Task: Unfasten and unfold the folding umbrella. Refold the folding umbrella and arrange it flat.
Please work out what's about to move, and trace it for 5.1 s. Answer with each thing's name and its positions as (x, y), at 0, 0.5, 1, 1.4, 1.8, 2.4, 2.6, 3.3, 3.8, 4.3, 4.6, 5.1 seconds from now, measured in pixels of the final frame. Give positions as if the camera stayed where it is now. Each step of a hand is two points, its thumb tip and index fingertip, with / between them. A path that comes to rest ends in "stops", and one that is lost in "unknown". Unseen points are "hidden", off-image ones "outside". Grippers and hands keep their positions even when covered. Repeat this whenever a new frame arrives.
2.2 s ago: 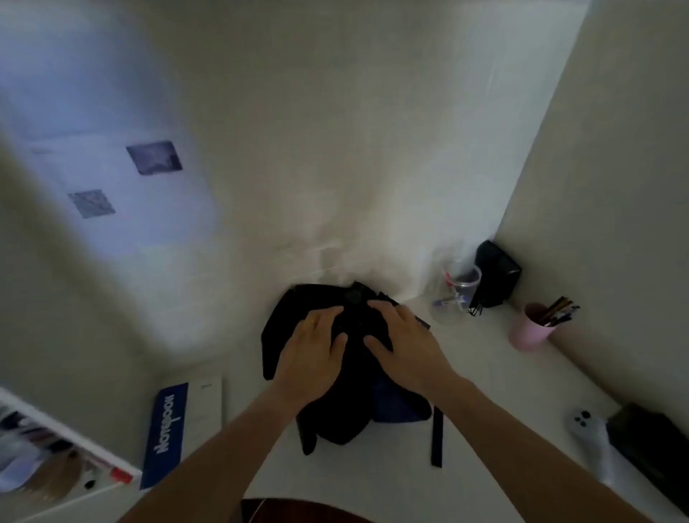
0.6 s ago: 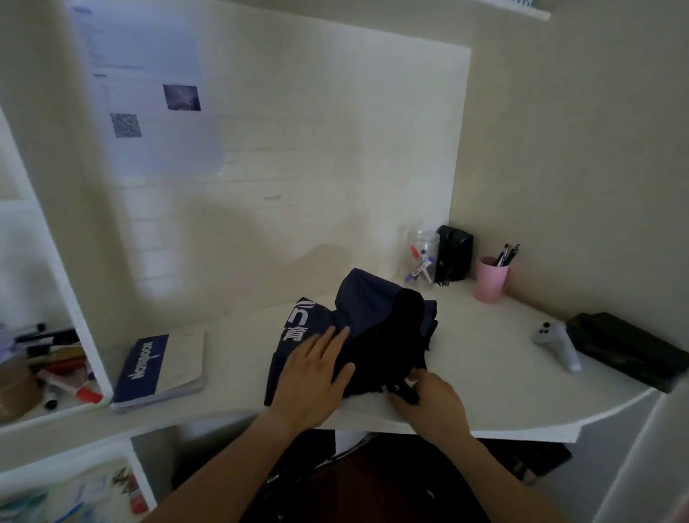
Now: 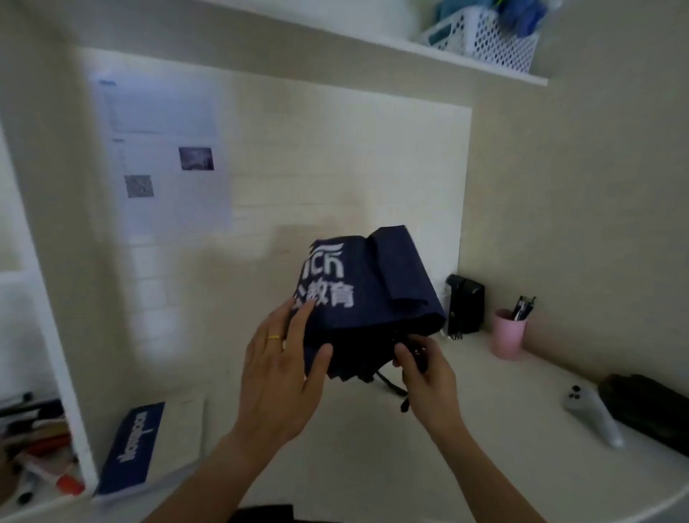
navy folding umbrella: (366, 302) (384, 210) (398, 215) (399, 236) (395, 301) (385, 388) (378, 384) (391, 388) (395, 376) (338, 355) (343, 357) (347, 404)
left hand: (325, 345)/(306, 301) (335, 291)/(258, 213) (279, 270)/(230, 207) (256, 252)/(260, 245) (275, 311)/(289, 310) (296, 393)/(300, 398) (300, 389)/(302, 395) (358, 393)/(325, 394) (424, 388)/(389, 362) (325, 381)/(315, 316) (309, 367)/(344, 332) (303, 423)/(339, 374)
right hand: (402, 348)/(403, 345) (422, 278)/(408, 284) (440, 288)/(417, 294) (440, 304)/(421, 313) (438, 345)/(421, 349) (428, 413)/(430, 433) (357, 396)/(377, 380) (430, 358)/(430, 354) (426, 368)/(412, 371) (404, 362)/(396, 369) (386, 443)/(384, 436) outside

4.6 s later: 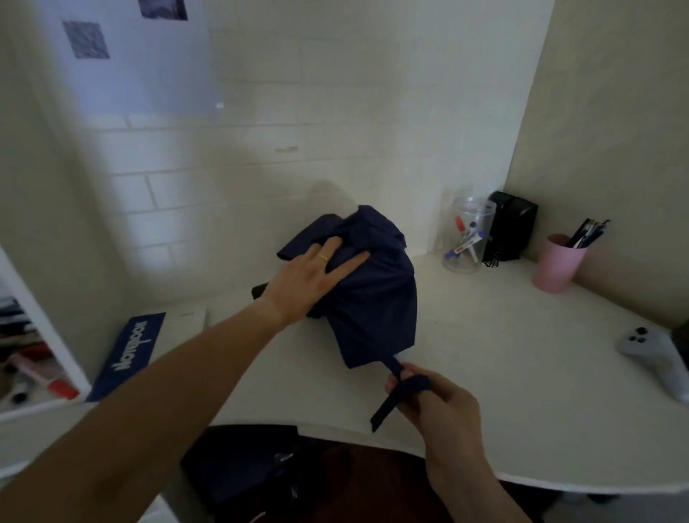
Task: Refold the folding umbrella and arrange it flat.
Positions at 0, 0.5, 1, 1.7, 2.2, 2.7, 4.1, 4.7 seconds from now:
navy folding umbrella: (357, 280) (359, 333) (347, 344) (349, 314) (337, 322) (348, 330) (341, 333) (342, 334)
left hand: (318, 288)/(360, 250) (309, 348)/(351, 299) (358, 405)/(354, 363) (334, 293)/(323, 287) (334, 382)/(341, 324) (330, 404)/(347, 328) (317, 414)/(324, 404) (338, 411)/(347, 367)
right hand: (403, 381)/(400, 373) (376, 489)/(369, 466) (385, 509)/outside (372, 343)/(358, 327) (349, 365)/(347, 316) (366, 316)/(366, 284) (402, 397)/(392, 389) (362, 401)/(355, 363)

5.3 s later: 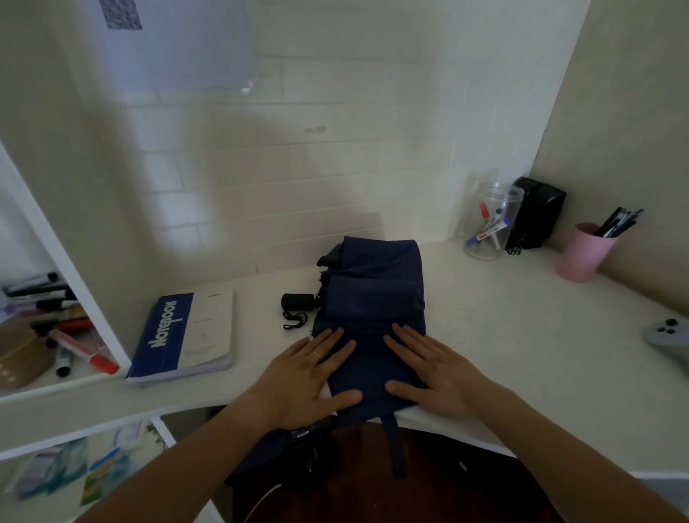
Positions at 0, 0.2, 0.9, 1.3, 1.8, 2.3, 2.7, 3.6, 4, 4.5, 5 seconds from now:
left hand: (356, 393)/(354, 337) (352, 390)/(350, 344) (347, 371)/(348, 361) (329, 399)/(348, 388) (375, 395)/(382, 355) (361, 371)/(356, 333) (345, 348)/(336, 323) (353, 297)/(342, 297) (342, 334)/(335, 353) (339, 364)/(328, 359) (371, 379)/(378, 343)
right hand: (389, 383)/(386, 333) (397, 362)/(399, 326) (418, 350)/(419, 305) (423, 396)/(415, 382) (383, 372)/(373, 346) (383, 359)/(373, 330) (390, 371)/(384, 329) (411, 295)/(418, 271) (415, 325)/(417, 319) (416, 371)/(416, 359) (409, 347)/(407, 339)

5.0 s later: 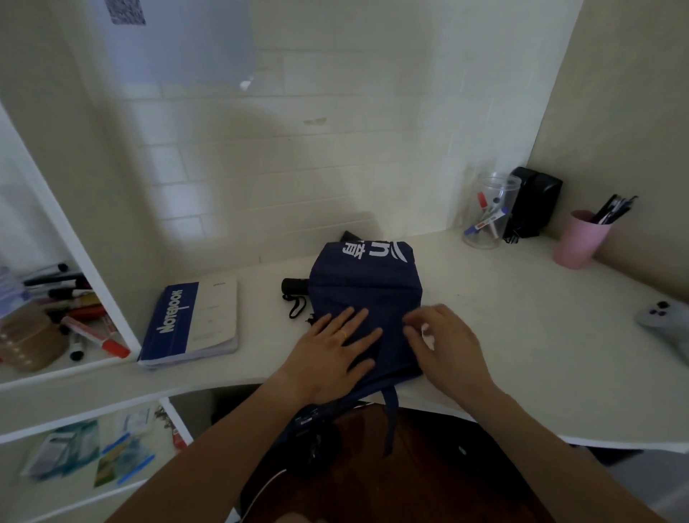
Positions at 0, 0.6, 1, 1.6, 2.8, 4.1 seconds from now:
navy folding umbrella: (364, 304) (365, 306) (365, 293) (365, 290) (369, 298) (370, 307)
left hand: (371, 360)/(378, 327) (363, 360)/(360, 320) (372, 335)/(378, 307) (367, 350)/(375, 317) (333, 344)/(336, 343) (334, 369)/(346, 334)
right hand: (408, 329)/(405, 322) (390, 362)/(386, 316) (383, 348)/(382, 305) (392, 265)/(402, 260) (407, 299)/(404, 311) (403, 360)/(410, 330)

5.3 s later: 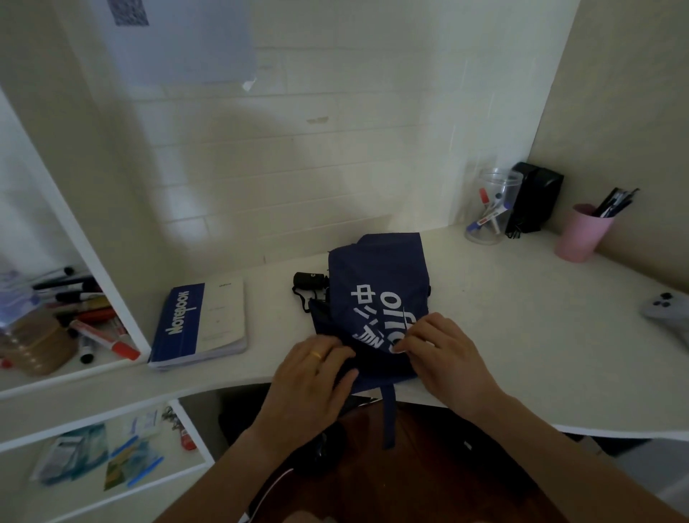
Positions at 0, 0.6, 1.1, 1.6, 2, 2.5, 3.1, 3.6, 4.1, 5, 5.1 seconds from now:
left hand: (353, 371)/(350, 349) (342, 368)/(349, 356) (380, 351)/(385, 314) (335, 336)/(339, 316) (323, 322)/(329, 300) (366, 354)/(363, 311) (369, 361)/(380, 327) (369, 362)/(380, 327) (368, 362)/(381, 327) (366, 354)/(366, 323) (351, 328)/(343, 315)
right hand: (410, 350)/(400, 348) (414, 360)/(403, 350) (406, 370)/(404, 372) (382, 353)/(378, 316) (374, 356)/(368, 312) (370, 361)/(381, 307) (392, 326)/(394, 292) (396, 248)/(401, 237) (404, 248)/(412, 244) (414, 307)/(407, 301) (415, 318)/(407, 314)

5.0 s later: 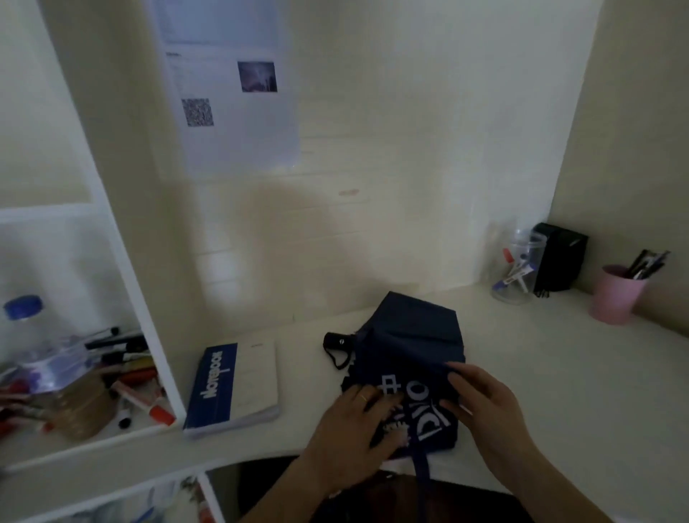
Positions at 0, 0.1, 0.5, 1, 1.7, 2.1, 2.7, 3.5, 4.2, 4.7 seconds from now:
left hand: (406, 428)/(403, 392) (389, 399)/(380, 383) (389, 371)/(382, 366) (373, 401)/(367, 419) (376, 408)/(370, 415) (370, 414)/(360, 453) (416, 389)/(422, 359) (414, 439)/(392, 378) (402, 431)/(403, 383) (400, 430)/(400, 382)
right hand: (452, 376)/(444, 370) (454, 387)/(445, 383) (453, 397)/(445, 392) (444, 397)/(444, 394) (437, 429)/(462, 375) (453, 405)/(455, 397) (447, 432)/(445, 422) (425, 436)/(421, 381) (443, 317)/(454, 328) (436, 358)/(441, 354)

